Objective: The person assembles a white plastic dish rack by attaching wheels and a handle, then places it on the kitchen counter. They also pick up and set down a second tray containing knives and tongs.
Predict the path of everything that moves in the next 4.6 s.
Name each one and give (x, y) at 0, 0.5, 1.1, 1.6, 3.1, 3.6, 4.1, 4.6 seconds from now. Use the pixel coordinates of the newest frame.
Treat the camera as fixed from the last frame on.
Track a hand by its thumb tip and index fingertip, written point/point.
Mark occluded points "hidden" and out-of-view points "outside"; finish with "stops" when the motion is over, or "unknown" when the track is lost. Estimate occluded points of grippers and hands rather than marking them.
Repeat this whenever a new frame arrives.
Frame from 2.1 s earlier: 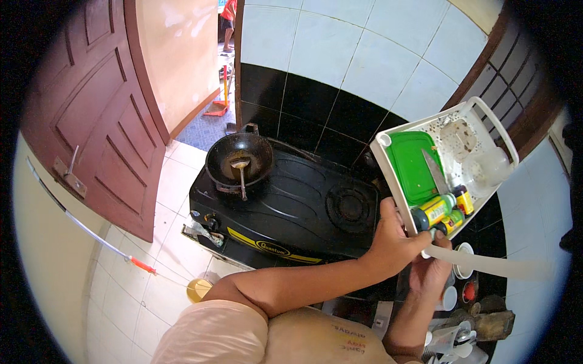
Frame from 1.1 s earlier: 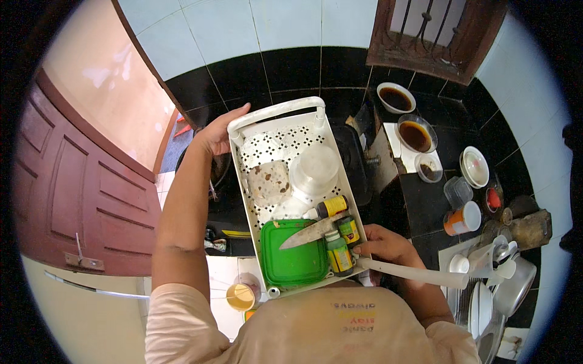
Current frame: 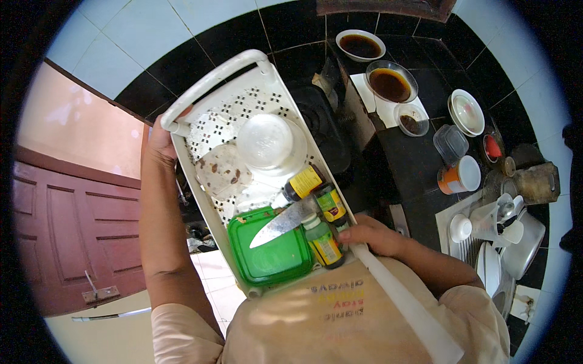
white plastic rack tray: (260, 182) (283, 172) (314, 164) (320, 156) (278, 177) (289, 170) (320, 140) (328, 138)
left hand: (186, 106)/(199, 106) (205, 107)/(218, 97) (251, 93)/(264, 87) (249, 82)/(274, 76) (191, 111)/(213, 103) (213, 98)/(232, 93) (256, 68)/(271, 70) (277, 60)/(289, 65)
right hand: (341, 236)/(326, 238) (406, 216)/(385, 212) (421, 189)/(403, 190) (412, 192)/(396, 194) (448, 152)/(447, 146) (440, 121)/(450, 115) (450, 114)/(456, 106) (446, 121)/(455, 117)

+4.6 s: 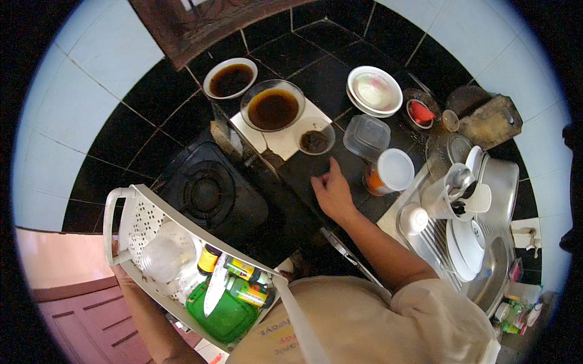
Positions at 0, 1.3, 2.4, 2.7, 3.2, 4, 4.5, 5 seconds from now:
white plastic rack tray: (193, 268) (176, 262) (201, 222) (200, 222) (202, 224) (128, 291) (129, 310) (131, 339)
black caster wheels: hidden hidden hidden (394, 50) (340, 48) (64, 173) (112, 315) hidden
left hand: (116, 238)/(129, 226) (96, 238)/(106, 228) (117, 189)/(128, 185) (119, 186)/(130, 183) (117, 190)/(127, 187) (82, 260)/(87, 254) (86, 279)/(90, 277) (92, 305)/(96, 303)
right hand: (313, 179)/(331, 157) (326, 33)/(337, 26) (392, 56)/(397, 60) (374, 42)/(378, 51) (375, 40)/(386, 42) (53, 156)/(72, 170) (101, 306)/(114, 309) (137, 351)/(140, 338)

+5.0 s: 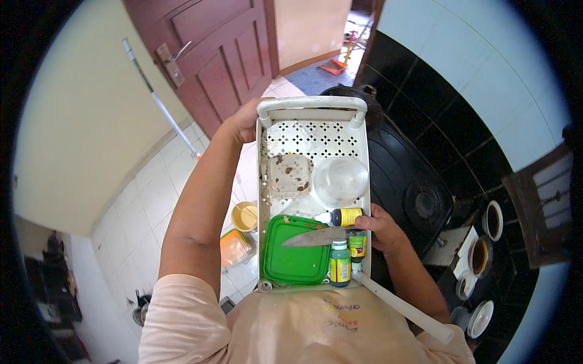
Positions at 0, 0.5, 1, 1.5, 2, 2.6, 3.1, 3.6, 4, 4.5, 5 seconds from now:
white plastic rack tray: (314, 196) (272, 237) (234, 247) (239, 214) (258, 183) (217, 174) (161, 180) (128, 187) (123, 181) (116, 144) (101, 167)
left hand: (279, 100)/(291, 108) (219, 143)/(242, 149) (184, 184)/(195, 182) (164, 243)/(158, 238) (170, 286)/(164, 286) (210, 305)/(205, 303) (195, 307)/(194, 306) (197, 299)/(198, 299) (175, 283)/(180, 285) (105, 255)/(109, 255) (92, 249)/(94, 250)
right hand: (354, 221)/(339, 208) (308, 257)/(295, 246) (262, 265)/(251, 256) (268, 220)/(255, 216) (293, 181)/(278, 183) (238, 171)/(234, 172) (164, 176)/(167, 173) (125, 178)/(127, 178) (122, 167)/(124, 174) (117, 128)/(118, 138) (100, 154)/(103, 161)

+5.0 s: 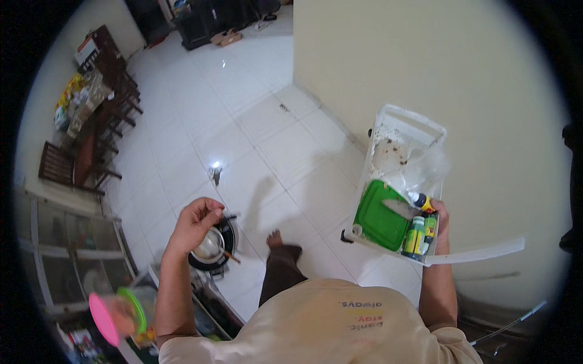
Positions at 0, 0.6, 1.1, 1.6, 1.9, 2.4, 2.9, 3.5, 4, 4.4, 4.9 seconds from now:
white plastic rack tray: (401, 187) (279, 102) (254, 78) (236, 78) (245, 72) (239, 70) (219, 69) (224, 63) (235, 83) stops
black caster wheels: hidden hidden hidden hidden (279, 77) (272, 66) (259, 62) (247, 59) (246, 86) (248, 91) (251, 87)
left hand: (218, 211)/(218, 209) (234, 47)/(246, 62) (218, 26)/(221, 52) (194, 78)/(213, 93) (223, 67)/(229, 82) (218, 72)/(224, 84) (202, 67)/(206, 77) (210, 64)/(210, 73) (222, 84)/(223, 85) (222, 87)/(222, 88) (222, 89)/(221, 90)
right hand: (432, 199)/(413, 196) (309, 103)/(296, 111) (280, 67)/(271, 77) (258, 74)/(251, 84) (262, 68)/(258, 78) (252, 60)/(255, 73) (230, 65)/(236, 77) (233, 58)/(236, 65) (237, 84)/(240, 89) (238, 89)/(242, 95) (241, 88)/(248, 91)

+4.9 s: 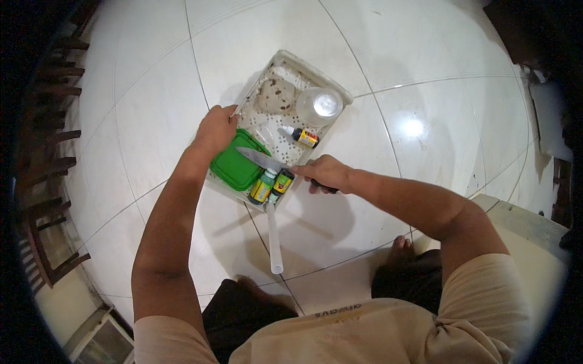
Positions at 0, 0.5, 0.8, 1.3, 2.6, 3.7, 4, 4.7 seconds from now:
white plastic rack tray: (278, 132) (279, 119) (287, 102) (302, 124) (333, 135) (344, 144) (348, 144) (370, 137)
black caster wheels: (325, 187) (438, 134) (431, 150) (427, 129) (376, 132) (378, 137) (380, 136) (381, 123)
left hand: (235, 118)/(234, 108) (355, 117)/(353, 101) (358, 107)/(360, 90) (336, 108)/(333, 94) (356, 119)/(362, 106) (361, 121)/(370, 110) (359, 118)/(371, 113) (380, 112)/(386, 105)
right hand: (294, 171)/(310, 185) (422, 122)/(415, 119) (421, 133)/(413, 141) (422, 118)/(404, 117) (368, 123)/(355, 118) (370, 125)/(359, 122) (373, 130)/(360, 121) (382, 124)/(372, 116)

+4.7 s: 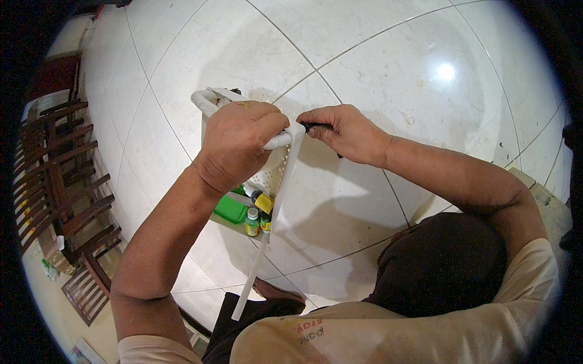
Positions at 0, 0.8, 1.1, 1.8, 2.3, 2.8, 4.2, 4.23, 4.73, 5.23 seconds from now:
white plastic rack tray: (262, 180) (271, 185) (272, 184) (275, 190) (278, 187) stops
black caster wheels: (312, 128) (318, 130) (319, 129) (322, 132) (344, 137) (343, 136) (343, 130) (342, 129) (348, 130) (348, 134)
left hand: (280, 134)/(280, 126) (288, 134)/(293, 124) (290, 133)/(292, 123) (293, 138)/(296, 129) (285, 137)/(294, 124) (283, 139)/(293, 123) stops
right hand: (310, 132)/(300, 123) (321, 131)/(311, 124) (321, 128)/(311, 119) (326, 135)/(315, 134) (327, 127)/(311, 127) (323, 133)/(311, 129) (322, 115)/(312, 118) (322, 113)/(312, 115) (327, 117)/(318, 121) (325, 124)/(320, 122)

